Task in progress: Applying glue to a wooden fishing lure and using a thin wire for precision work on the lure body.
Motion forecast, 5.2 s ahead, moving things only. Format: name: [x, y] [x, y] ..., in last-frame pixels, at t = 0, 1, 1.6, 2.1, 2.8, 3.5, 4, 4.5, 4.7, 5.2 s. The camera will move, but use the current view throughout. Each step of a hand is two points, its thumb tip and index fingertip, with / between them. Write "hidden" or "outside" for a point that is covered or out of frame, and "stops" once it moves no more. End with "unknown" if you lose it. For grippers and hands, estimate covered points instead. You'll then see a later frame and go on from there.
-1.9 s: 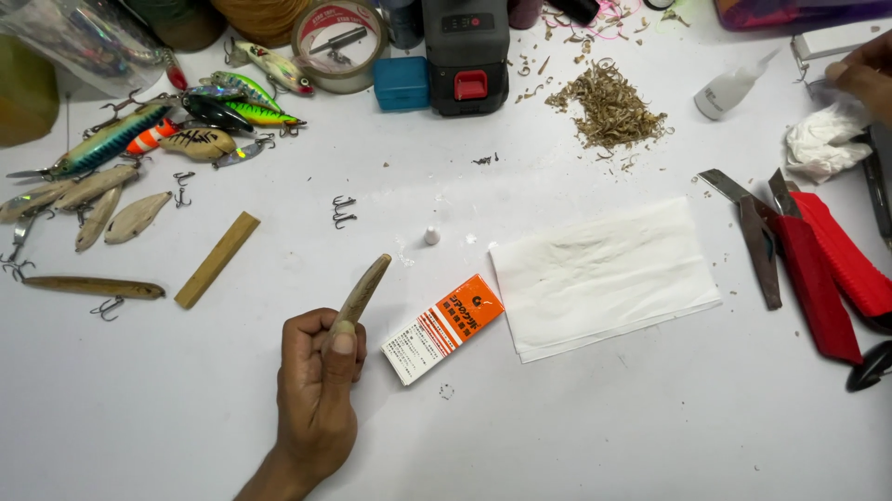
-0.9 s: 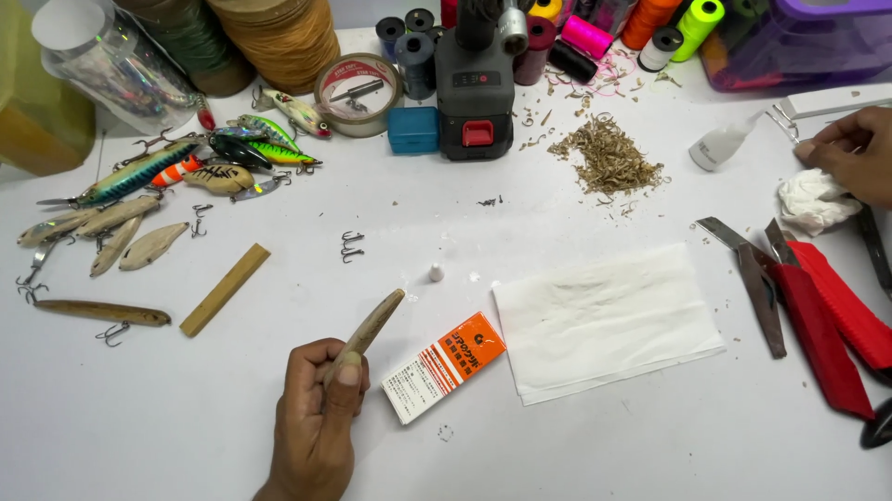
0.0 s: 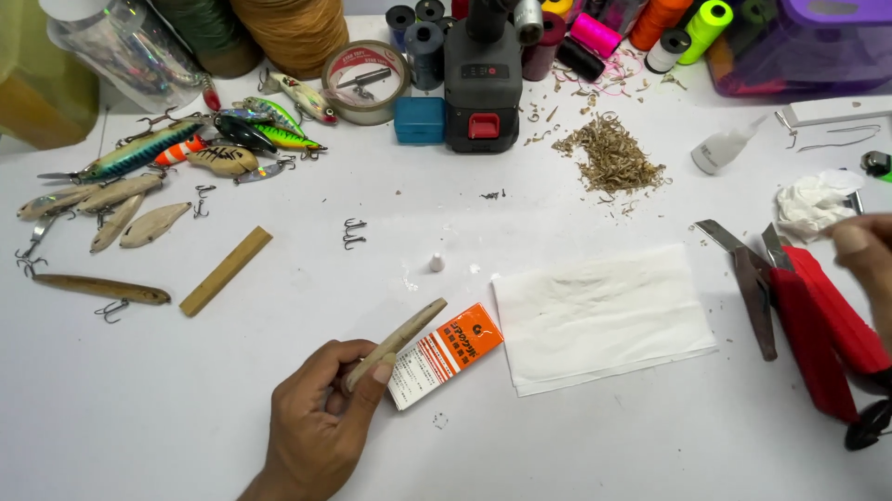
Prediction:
carved wooden lure body: [396, 344] [436, 337] [445, 354] [444, 358] [438, 349] [445, 356] [445, 362] [451, 368] stops
left hand: [381, 369]/[384, 363] [411, 374]/[421, 369] [414, 392]/[424, 383] [415, 393]/[419, 390] [408, 386]/[416, 379] [415, 392]/[421, 382] [420, 402]/[420, 386] [424, 405]/[424, 389] [424, 406]/[424, 389] [417, 407]/[417, 390]
right hand: [838, 227]/[831, 234] [546, 362]/[544, 362] [555, 362]/[549, 358] [541, 358]/[540, 355] [540, 359]/[539, 353] [541, 357]/[540, 352] [562, 378]/[559, 371] [549, 375]/[546, 368] [556, 364]/[552, 358] [559, 366]/[554, 359]

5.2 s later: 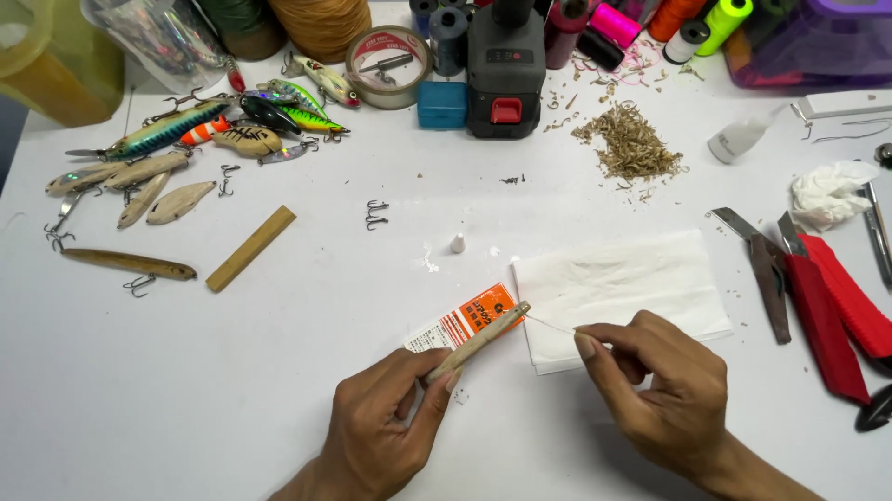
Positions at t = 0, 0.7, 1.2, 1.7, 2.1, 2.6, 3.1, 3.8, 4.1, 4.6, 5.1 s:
carved wooden lure body: [477, 342] [457, 329] [462, 332] [470, 337] [469, 337] [458, 329] [462, 333] [469, 338] stops
thin bent wire: [549, 324] [530, 328] [542, 329] [541, 324] [536, 330] [530, 326] [540, 326] [543, 320] [543, 320] [538, 326] [538, 327]
left hand: [446, 377]/[445, 362] [421, 362]/[423, 344] [424, 364]/[426, 349] [430, 372]/[432, 356] [429, 370]/[431, 351] [420, 361]/[422, 343] [424, 364]/[426, 349] [429, 370]/[431, 351] [428, 368]/[430, 350] stops
right hand: [586, 338]/[580, 332] [560, 337]/[558, 338] [581, 340]/[578, 340] [578, 336]/[575, 331] [568, 340]/[566, 340] [560, 334]/[558, 334] [576, 338]/[577, 336] [576, 331]/[574, 329] [577, 331]/[575, 328] [570, 337]/[571, 335] [570, 337]/[571, 335]

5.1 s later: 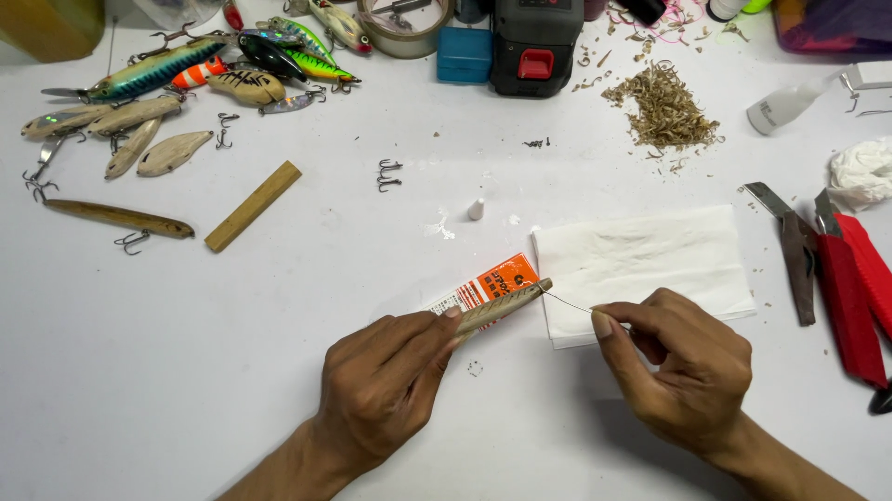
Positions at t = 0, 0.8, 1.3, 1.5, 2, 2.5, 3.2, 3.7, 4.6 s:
carved wooden lure body: [496, 310] [481, 298] [489, 304] [490, 304] [492, 304] [490, 302] [477, 295] [478, 299] [492, 310]
left hand: [444, 335]/[454, 318] [436, 324]/[439, 302] [440, 328]/[449, 313] [440, 330]/[450, 311] [441, 328]/[451, 313] [437, 326]/[449, 315] [435, 328]/[438, 309] [442, 332]/[443, 307] [455, 339]/[463, 328]
right hand: [600, 314]/[601, 312] [584, 309]/[582, 312] [599, 319]/[600, 316] [591, 316]/[592, 314] [600, 308]/[600, 309] [601, 307]/[603, 308] [583, 311]/[583, 311] [584, 309]/[584, 309] [592, 314]/[594, 311]

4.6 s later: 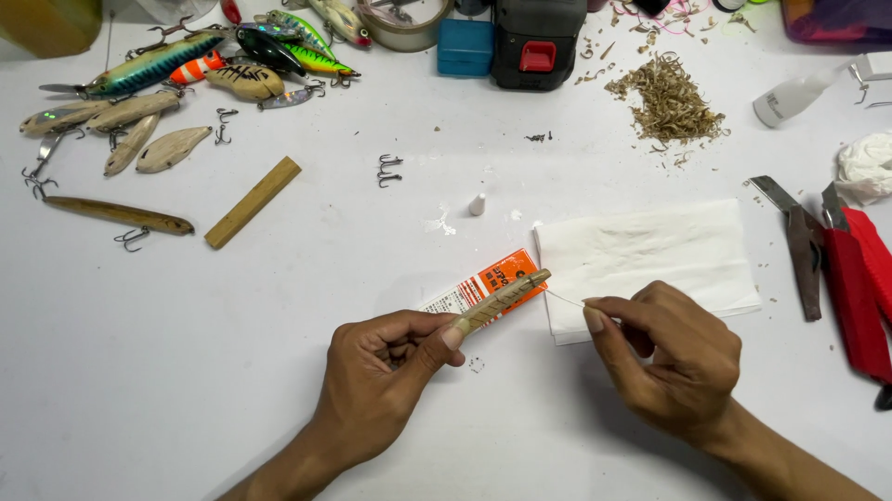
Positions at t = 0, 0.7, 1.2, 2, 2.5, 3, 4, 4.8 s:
carved wooden lure body: [493, 305] [476, 289] [478, 292] [488, 303] [491, 300] [485, 294] [480, 288] [481, 296]
left hand: [457, 334]/[464, 323] [440, 317]/[450, 319] [443, 319]/[455, 321] [449, 329]/[464, 330] [450, 329]/[461, 322] [445, 322]/[458, 321] stops
right hand: [595, 308]/[597, 306] [587, 305]/[586, 302] [589, 305]/[587, 302] [600, 297]/[603, 292] [600, 303]/[605, 298] [597, 305]/[599, 306] [595, 304]/[589, 298] [617, 301]/[613, 305]

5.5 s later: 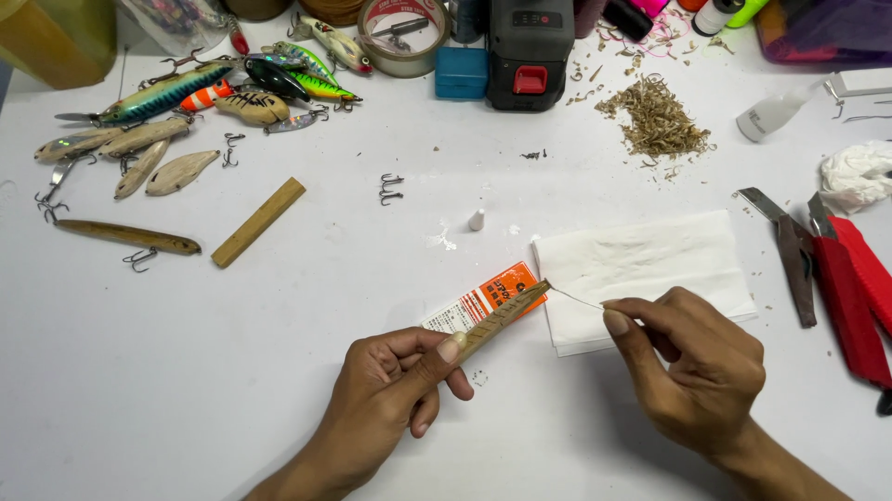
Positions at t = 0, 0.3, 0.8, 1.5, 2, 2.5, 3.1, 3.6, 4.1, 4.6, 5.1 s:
carved wooden lure body: [496, 320] [495, 320] [481, 306] [483, 312] [491, 322] [486, 317] [478, 316] [482, 321] [487, 325] [487, 319] [481, 318]
thin bent wire: [574, 298] [574, 297] [554, 307] [567, 295] [558, 311] [573, 289] [553, 305] [565, 301] [563, 301] [568, 297] [555, 306]
left hand: [457, 343]/[467, 371] [456, 342]/[468, 370] [439, 329]/[458, 374] [442, 333]/[464, 360] [449, 338]/[471, 371] [446, 333]/[466, 369] [439, 329]/[460, 371] [443, 331]/[464, 376] [447, 335]/[464, 385] [446, 333]/[463, 377] [441, 327]/[461, 383]
right hand: [612, 313]/[611, 304] [613, 313]/[612, 304] [588, 316]/[584, 316] [608, 309]/[607, 304] [590, 320]/[592, 315] [611, 302]/[610, 297] [586, 313]/[584, 310] [602, 310]/[601, 308] [599, 311]/[598, 309] [608, 307]/[608, 305] [589, 312]/[585, 309]

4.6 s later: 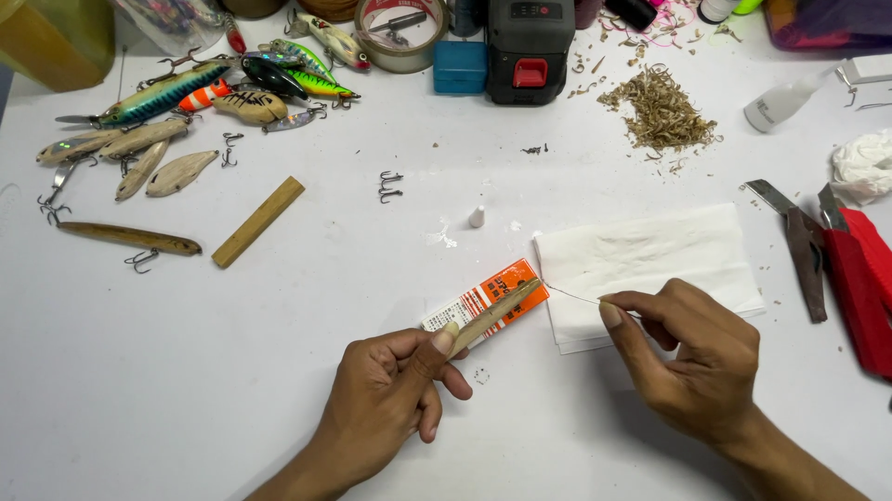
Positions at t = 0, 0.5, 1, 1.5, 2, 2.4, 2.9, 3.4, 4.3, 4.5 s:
thin bent wire: [570, 295] [556, 304] [571, 298] [567, 299] [575, 290] [557, 304] [571, 297] [557, 310] [562, 303] [559, 302]
left hand: [446, 332]/[464, 376] [441, 326]/[462, 383] [444, 328]/[467, 386] [446, 332]/[460, 402] [444, 328]/[464, 392] [433, 317]/[468, 367] [437, 321]/[471, 373] [445, 331]/[476, 382] [436, 321]/[467, 378] [437, 322]/[466, 377]
right hand: [610, 305]/[610, 303] [591, 310]/[588, 307] [611, 310]/[613, 305] [602, 310]/[606, 304] [615, 301]/[615, 298] [595, 312]/[590, 308] [613, 309]/[613, 303] [596, 319]/[593, 309] [601, 308]/[597, 305] [596, 310]/[593, 304]

